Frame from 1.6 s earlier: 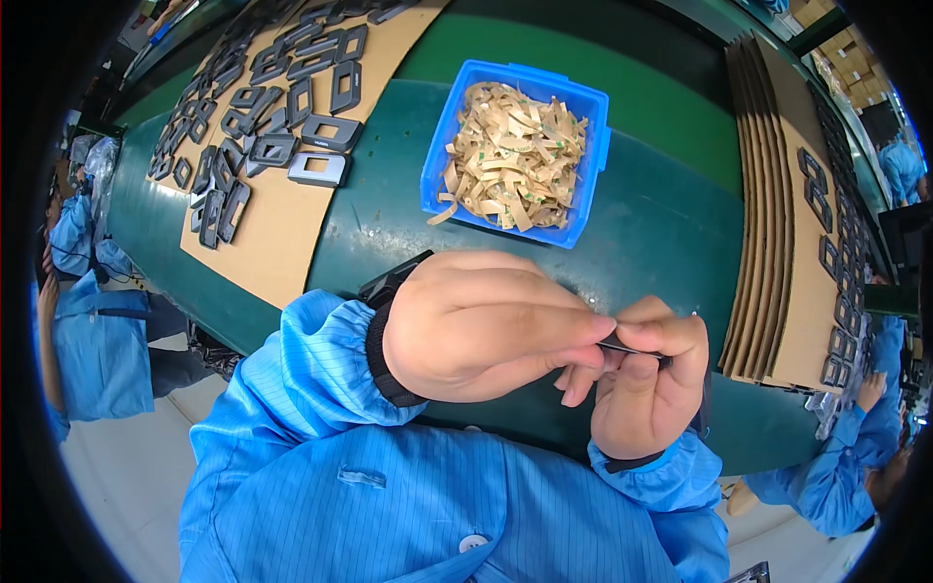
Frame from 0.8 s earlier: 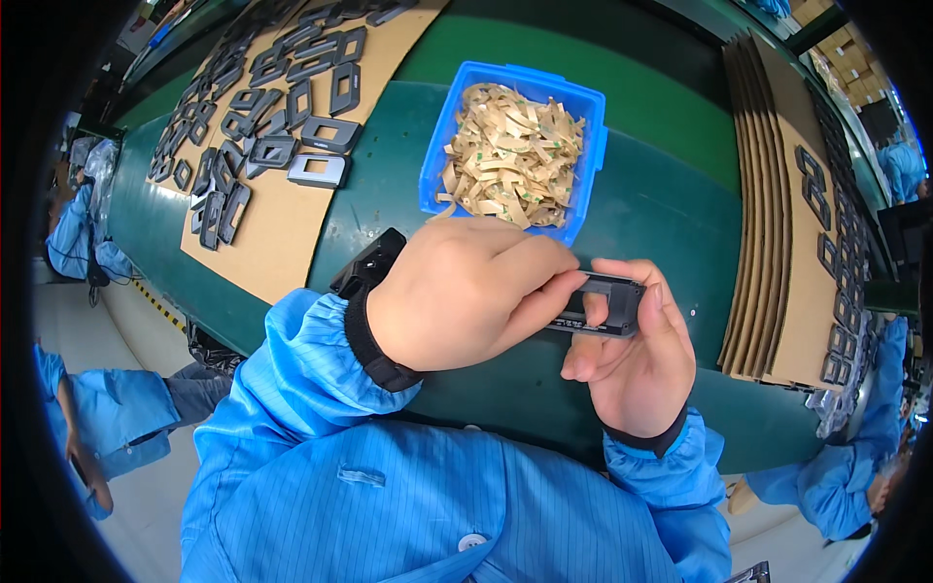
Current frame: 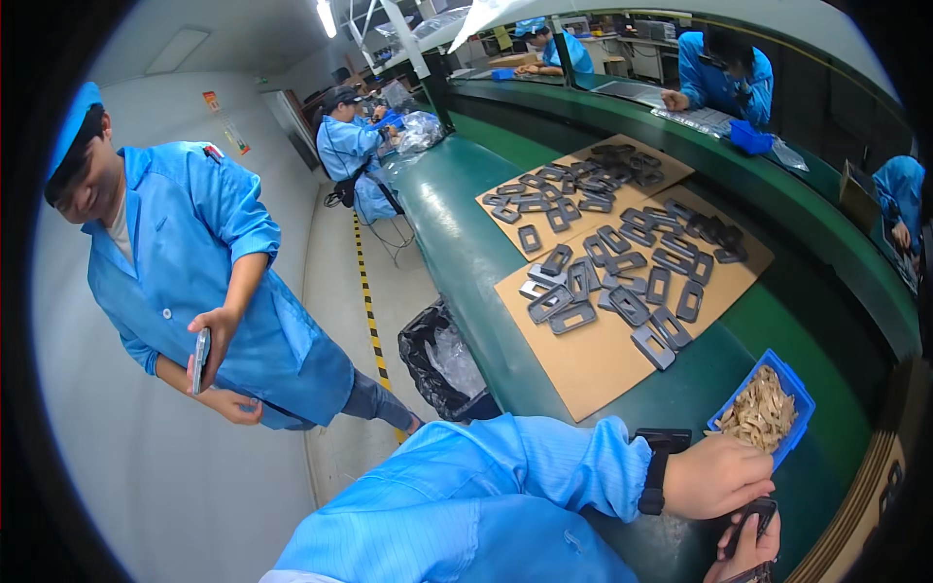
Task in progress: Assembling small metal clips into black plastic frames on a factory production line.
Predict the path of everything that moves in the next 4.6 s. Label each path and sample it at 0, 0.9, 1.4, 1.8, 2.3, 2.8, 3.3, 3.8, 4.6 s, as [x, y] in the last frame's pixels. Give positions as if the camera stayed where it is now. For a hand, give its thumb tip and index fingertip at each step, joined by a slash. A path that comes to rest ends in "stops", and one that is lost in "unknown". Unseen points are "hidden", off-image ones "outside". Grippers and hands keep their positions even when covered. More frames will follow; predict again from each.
black plastic frame: [751, 522] [755, 494] [764, 496] [752, 467] [757, 501] [773, 506] [766, 516] [762, 524] [742, 512]
left hand: [756, 491]/[757, 479] [752, 480]/[762, 471] [732, 490]/[749, 488] [719, 462]/[729, 463] [739, 385]/[744, 378] [754, 453]/[779, 442] [742, 511]/[768, 497] [740, 511]/[761, 505] [738, 489]/[718, 483]
right hand: [758, 508]/[751, 506] [728, 529]/[767, 492] [716, 516]/[767, 486] [714, 499]/[753, 478] [727, 505]/[766, 477] [762, 514]/[775, 496] [759, 524]/[763, 510] [763, 527]/[761, 515] [765, 499]/[747, 488]

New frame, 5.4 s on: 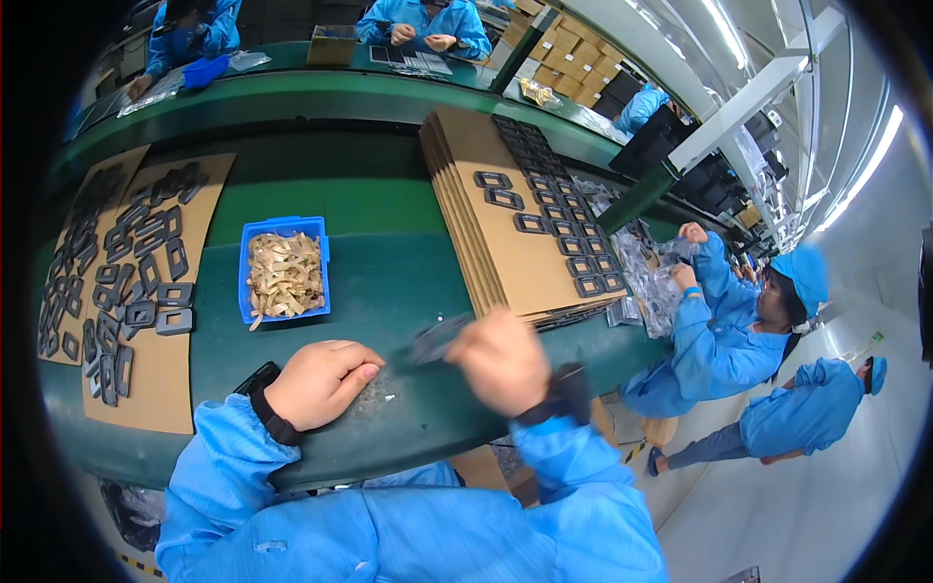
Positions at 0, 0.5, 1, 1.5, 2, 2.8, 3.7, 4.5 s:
black plastic frame: [442, 340] [548, 247] [549, 246] [549, 246] [549, 246] [549, 246] [547, 250] [479, 142]
black plastic frame: [493, 181] [493, 181] [493, 181] [493, 181] [493, 181] [502, 181] [518, 189] [453, 116]
black plastic frame: [504, 200] [504, 200] [504, 200] [504, 200] [504, 200] [509, 199] [532, 207] [467, 126]
black plastic frame: [532, 224] [532, 224] [532, 224] [532, 224] [532, 224] [532, 224] [535, 227] [472, 134]
left hand: [372, 372]/[373, 369] [373, 374]/[371, 371] [371, 381]/[368, 376] [336, 352]/[352, 347] outside [488, 193]/[487, 188] [527, 238]/[514, 193] [459, 143]/[454, 124]
right hand: [465, 360]/[460, 355] [559, 255]/[560, 250] [540, 299]/[539, 296] [348, 357]/[354, 349] [345, 371]/[349, 368] [346, 435]/[348, 429] [344, 429]/[348, 424] [347, 410]/[340, 407]

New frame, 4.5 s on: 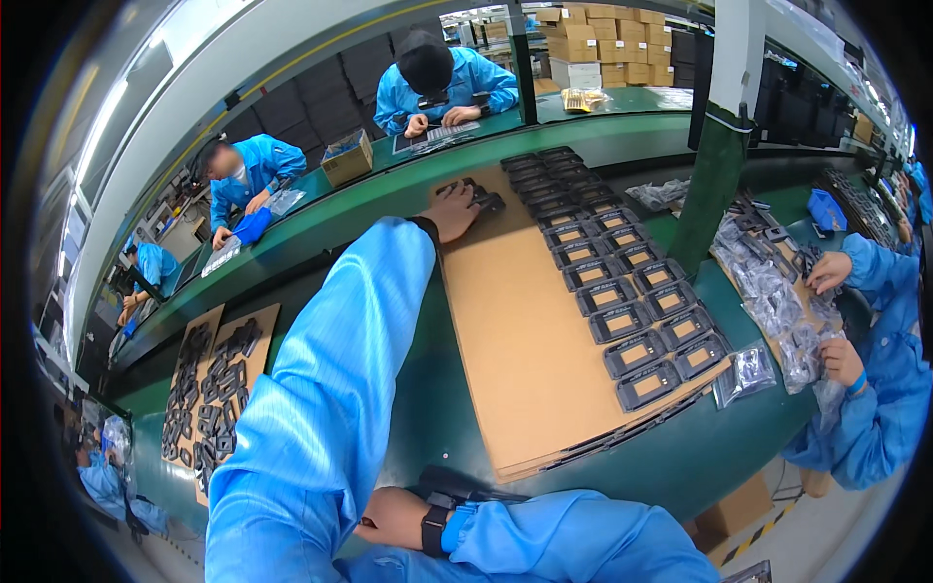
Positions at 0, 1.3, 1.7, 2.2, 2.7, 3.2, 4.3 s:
black plastic frame: [453, 188] [472, 172] [482, 171] stops
black plastic frame: [475, 191] [487, 181] stops
left hand: [479, 212]/[470, 191] [485, 184]/[454, 172] [495, 185]/[467, 169] [475, 154]/[468, 155] [449, 140]/[472, 153] [462, 137]/[484, 153] [448, 138]/[473, 165]
right hand: [361, 529]/[363, 524] [353, 510]/[359, 503] [350, 510]/[348, 499] [352, 510]/[360, 507] [355, 513]/[368, 514] [354, 517]/[356, 510] [352, 516]/[356, 512]

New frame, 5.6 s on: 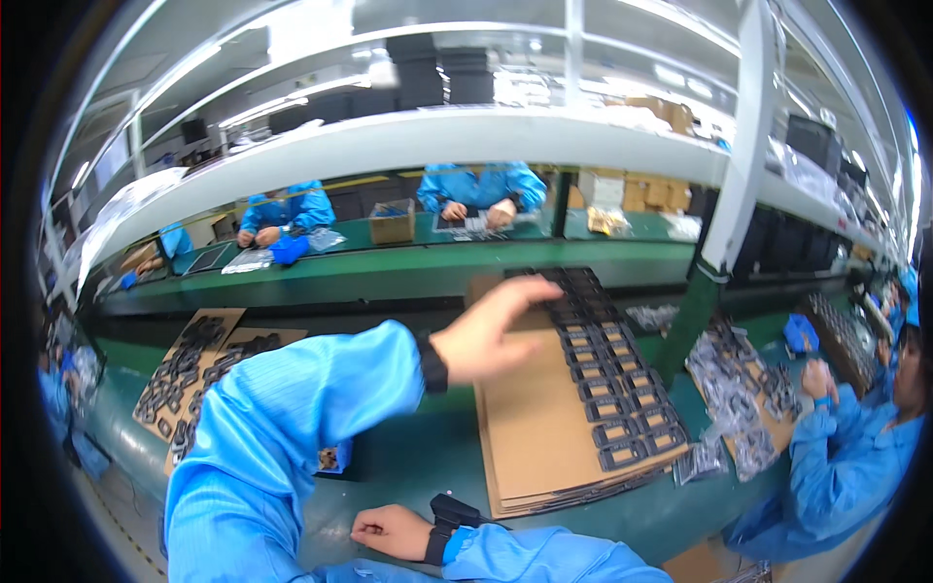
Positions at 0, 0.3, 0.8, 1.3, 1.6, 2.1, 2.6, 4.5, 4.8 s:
clear plastic bag: [700, 462] [700, 462] [700, 462] [700, 462] [695, 457] [696, 461] [711, 501] outside [328, 579]
stack of black adhesive-backed inserts: [703, 462] [703, 462] [703, 462] [703, 462] [695, 457] [696, 460] [710, 504] outside outside
left hand: [530, 348]/[547, 293] outside unknown
right hand: [354, 538]/[359, 537] [370, 541]/[374, 536] [382, 564]/[382, 551] [749, 504]/[755, 497] [687, 480]/[704, 453] [683, 472]/[712, 448] [697, 500]/[721, 495] outside outside

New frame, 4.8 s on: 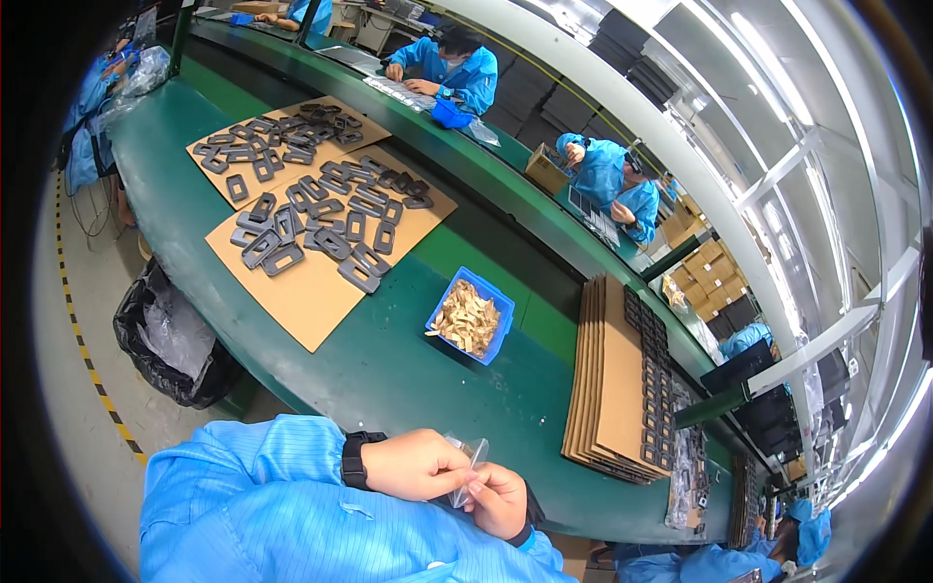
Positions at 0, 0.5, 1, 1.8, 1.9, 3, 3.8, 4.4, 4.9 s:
clear plastic bag: [466, 469] [465, 471] [470, 493] [455, 441] [460, 443] [559, 426] [550, 461] [533, 451] [537, 455]
stack of black adhesive-backed inserts: [459, 493] hidden hidden [447, 442] [453, 445] [555, 426] [548, 460] [522, 446] [527, 453]
left hand: [471, 480]/[460, 487] [467, 490]/[452, 495] [470, 497]/[455, 503] [437, 417]/[444, 398] [441, 419]/[445, 400] [539, 414]/[536, 419] [503, 430]/[521, 444] [479, 393]/[496, 395] [488, 417]/[507, 431]
right hand: [471, 482]/[466, 491] [457, 492]/[452, 502] [464, 504]/[465, 521] [498, 461]/[506, 432] [494, 463]/[502, 431] [560, 441]/[555, 442] [561, 467]/[556, 473] [535, 458]/[531, 463] [538, 460]/[534, 475]

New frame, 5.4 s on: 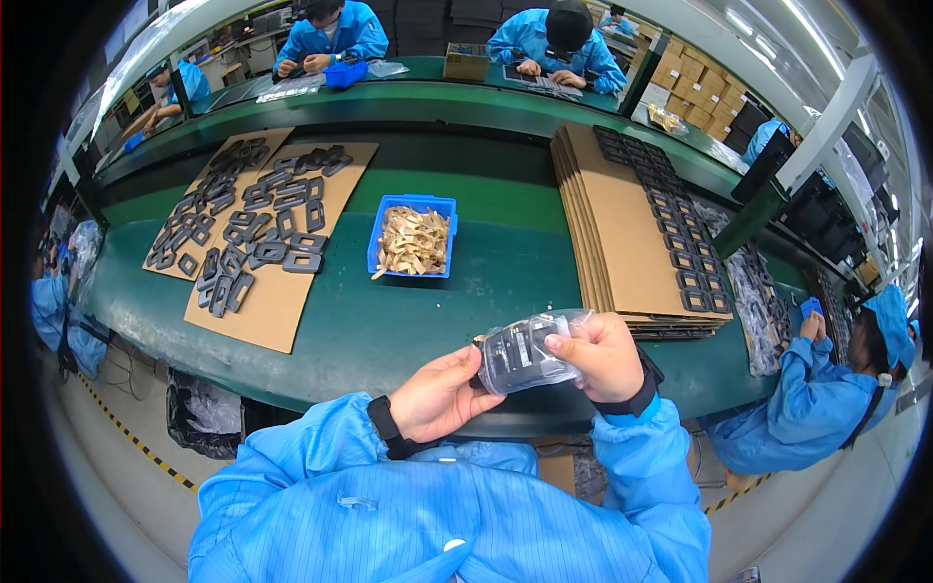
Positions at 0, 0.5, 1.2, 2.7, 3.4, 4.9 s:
clear plastic bag: [534, 351] [532, 346] [538, 321] [567, 335] [566, 338] [561, 356]
stack of black adhesive-backed inserts: [515, 357] [506, 353] [504, 312] [511, 278] stops
left hand: [471, 345]/[506, 346] [467, 344]/[498, 341] [501, 316]/[504, 306] [500, 285]/[496, 269] [491, 296]/[496, 260] [547, 367]/[550, 353]
right hand: [554, 345]/[558, 363] [548, 332]/[576, 362] [541, 321]/[535, 313] [572, 346]/[572, 333] [572, 346]/[574, 343] [561, 361]/[568, 356]

